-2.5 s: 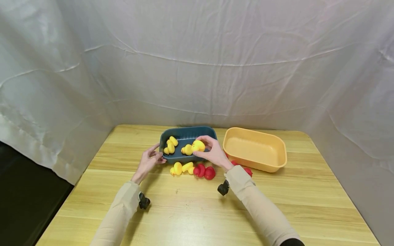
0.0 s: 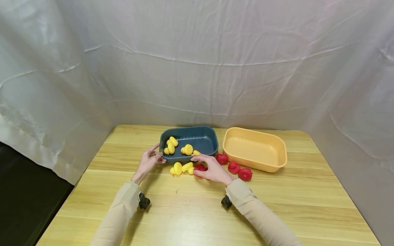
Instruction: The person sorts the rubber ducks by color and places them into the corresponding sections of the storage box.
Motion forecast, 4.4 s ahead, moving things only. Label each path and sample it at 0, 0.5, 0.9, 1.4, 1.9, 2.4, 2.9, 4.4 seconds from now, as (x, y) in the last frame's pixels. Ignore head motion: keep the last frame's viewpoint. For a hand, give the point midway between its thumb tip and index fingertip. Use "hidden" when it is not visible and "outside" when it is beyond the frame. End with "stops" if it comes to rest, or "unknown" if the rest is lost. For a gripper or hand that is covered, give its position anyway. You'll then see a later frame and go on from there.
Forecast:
yellow rubber duck: (188, 167) (188, 167) (188, 167) (188, 167) (188, 171) (187, 174) (185, 178) (186, 179)
right hand: (193, 166) (193, 167) (192, 168) (192, 170) (191, 172) (189, 174) (187, 175) (184, 181)

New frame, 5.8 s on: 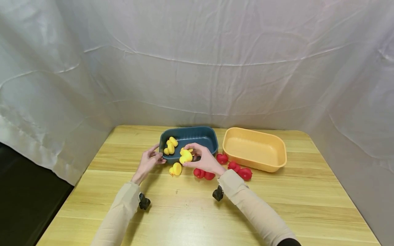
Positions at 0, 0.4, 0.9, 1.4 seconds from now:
yellow rubber duck: (186, 156) (190, 148) (201, 138) (200, 136)
right hand: (185, 157) (191, 148) (199, 138) (199, 135)

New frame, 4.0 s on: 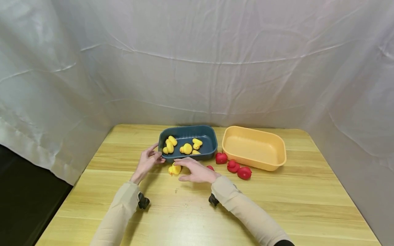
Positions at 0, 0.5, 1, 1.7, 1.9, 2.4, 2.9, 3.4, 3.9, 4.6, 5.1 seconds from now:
yellow rubber duck: (175, 169) (175, 170) (176, 172) (177, 177) (177, 179) (177, 180) (176, 183) (176, 184) (176, 184) (176, 173) (179, 162)
right hand: (177, 172) (177, 173) (178, 173) (178, 176) (179, 177) (180, 178) (180, 183) (176, 182) (176, 183) (177, 173) (181, 161)

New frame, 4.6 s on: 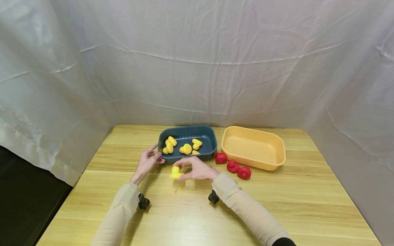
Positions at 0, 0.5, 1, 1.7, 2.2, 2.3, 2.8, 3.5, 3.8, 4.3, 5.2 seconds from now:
yellow rubber duck: (176, 173) (178, 162) (185, 151) (196, 142) (203, 139) (205, 139) (206, 143) stops
right hand: (177, 173) (180, 161) (188, 150) (198, 142) (205, 139) (206, 139) (206, 139) (212, 139) (220, 140) (241, 140) (272, 143)

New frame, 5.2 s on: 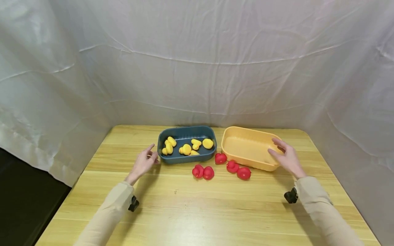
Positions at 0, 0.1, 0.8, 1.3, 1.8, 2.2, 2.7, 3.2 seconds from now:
left hand: (157, 148) (156, 147) (181, 156) (199, 171) (201, 172) (200, 173) (200, 171) (202, 165)
right hand: (271, 144) (275, 144) (284, 148) stops

